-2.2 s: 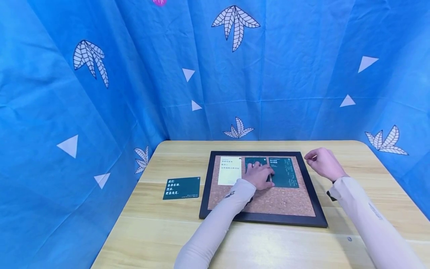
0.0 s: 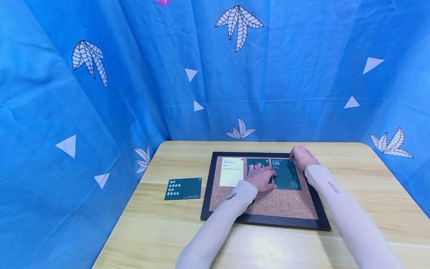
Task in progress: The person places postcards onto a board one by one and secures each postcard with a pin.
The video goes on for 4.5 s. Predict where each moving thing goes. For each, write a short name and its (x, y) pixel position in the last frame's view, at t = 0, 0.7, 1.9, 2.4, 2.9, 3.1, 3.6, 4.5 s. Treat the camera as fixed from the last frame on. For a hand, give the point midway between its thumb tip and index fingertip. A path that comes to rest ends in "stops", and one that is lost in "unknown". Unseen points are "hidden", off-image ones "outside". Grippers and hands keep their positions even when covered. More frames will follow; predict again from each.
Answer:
right hand: (291, 160) (290, 162) (292, 163) (292, 163) (292, 164) (292, 165) (291, 166) (301, 164)

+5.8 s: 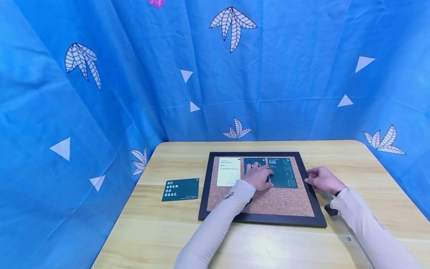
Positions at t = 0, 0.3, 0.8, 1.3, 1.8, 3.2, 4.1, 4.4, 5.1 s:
dark green landscape postcard with white text: (181, 190) (181, 190) (181, 190) (181, 190) (181, 190) (182, 191) (179, 188) (180, 189) (180, 180)
left hand: (272, 180) (272, 180) (253, 169) (214, 165) (180, 170) (167, 183) (160, 184) (162, 184) (161, 175)

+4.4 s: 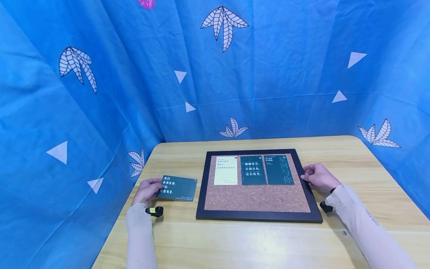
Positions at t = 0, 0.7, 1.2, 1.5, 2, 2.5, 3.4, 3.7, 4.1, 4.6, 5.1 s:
dark green landscape postcard with white text: (177, 188) (177, 180) (187, 174) (193, 171) (205, 171) (219, 177) (237, 187) (241, 192) (244, 196) (248, 197) (252, 198)
left hand: (159, 184) (158, 175) (168, 171) (173, 168) (186, 168) (200, 171) (219, 182) (223, 186) (225, 191) (228, 195) (231, 195)

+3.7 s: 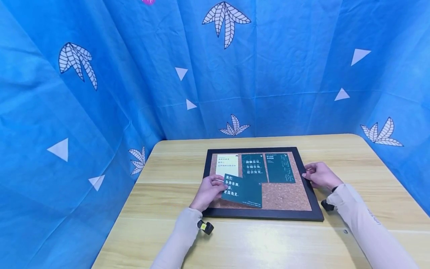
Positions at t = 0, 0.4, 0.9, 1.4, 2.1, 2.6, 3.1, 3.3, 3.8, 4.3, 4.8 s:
dark green landscape postcard with white text: (242, 191) (245, 194) (249, 196) (252, 196) (256, 196) stops
left hand: (224, 184) (226, 189) (229, 193) (232, 193) (236, 194) (237, 194) (238, 194) (239, 195) (237, 199) stops
right hand: (302, 173) (303, 173) (303, 172) (303, 172) (303, 172) (303, 172) (303, 173) (303, 173) (303, 172) (306, 174) (320, 190)

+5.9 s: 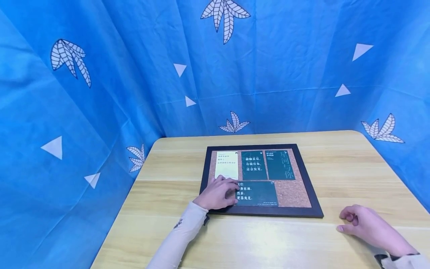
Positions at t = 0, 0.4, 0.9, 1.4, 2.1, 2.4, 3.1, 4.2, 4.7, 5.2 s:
small metal thumbtack: hidden hidden hidden hidden (324, 205) (316, 198) (296, 184) (276, 179) (272, 182) (270, 182)
right hand: (337, 223) (342, 226) (343, 226) (338, 218) (322, 209) (315, 200) (296, 187) (276, 181) (273, 182) (271, 183)

